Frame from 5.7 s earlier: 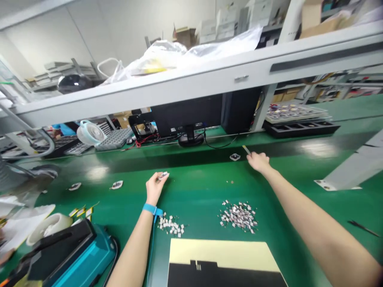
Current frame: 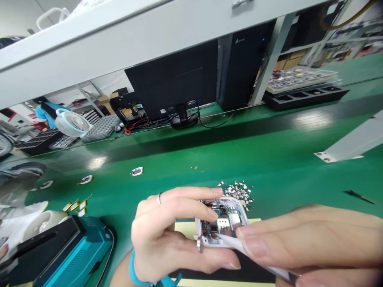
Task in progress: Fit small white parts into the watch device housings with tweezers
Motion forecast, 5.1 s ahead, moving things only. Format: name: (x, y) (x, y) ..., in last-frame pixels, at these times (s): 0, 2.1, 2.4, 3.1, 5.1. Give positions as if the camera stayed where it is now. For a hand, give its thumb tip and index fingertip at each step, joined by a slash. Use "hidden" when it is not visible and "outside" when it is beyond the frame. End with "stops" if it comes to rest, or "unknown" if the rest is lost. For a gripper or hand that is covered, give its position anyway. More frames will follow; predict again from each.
metal tweezers with yellow end: hidden (278, 216) (253, 229) (217, 248) hidden
white watch housing: (221, 222) (163, 166) (157, 170) (155, 175) hidden
left hand: (248, 268)/(220, 218) (165, 167)/(161, 165) (161, 171)/(159, 165) (142, 195)/(145, 191) (127, 263)/(129, 271)

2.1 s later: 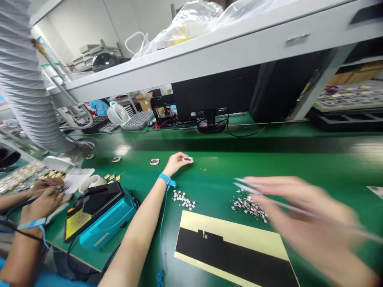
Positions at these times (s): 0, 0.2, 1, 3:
metal tweezers with yellow end: (299, 210) (272, 223) (228, 243) hidden
white watch housing: (189, 159) (181, 163) (180, 166) hidden
left hand: (190, 162)/(187, 159) (184, 165)/(183, 159) (167, 180)/(169, 178) (150, 227)/(152, 233)
right hand: (240, 206)/(238, 201) (230, 221)/(228, 226) (231, 242)/(233, 241) unknown

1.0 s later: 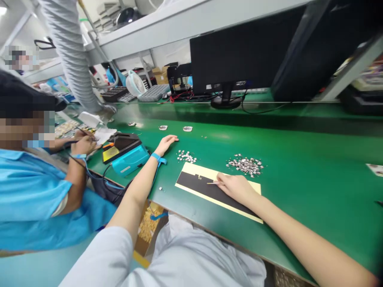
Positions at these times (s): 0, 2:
left hand: (176, 138)/(177, 138) (159, 165)/(160, 167)

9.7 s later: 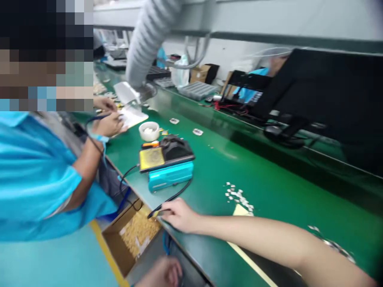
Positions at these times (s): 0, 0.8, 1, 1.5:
metal tweezers with yellow end: (159, 213) hidden outside outside

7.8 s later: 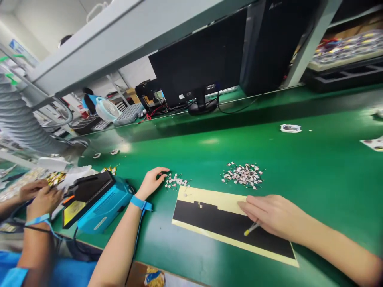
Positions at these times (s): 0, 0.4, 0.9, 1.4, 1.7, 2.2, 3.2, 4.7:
metal tweezers with yellow end: (254, 226) (322, 186) hidden hidden (224, 197) (235, 217) (232, 222) (227, 218)
small white wired part: (186, 194) (186, 194) (186, 194) (186, 194) (186, 194) (186, 194) hidden (222, 186)
left hand: (164, 174)/(167, 170) (163, 171)/(163, 164) (160, 175)/(159, 171) (159, 177)/(160, 169) (155, 177)/(158, 169) (163, 176)/(166, 168) (198, 183)/(200, 186) (220, 182)/(223, 179)
right hand: (251, 208)/(248, 210) (296, 186)/(286, 175) unknown

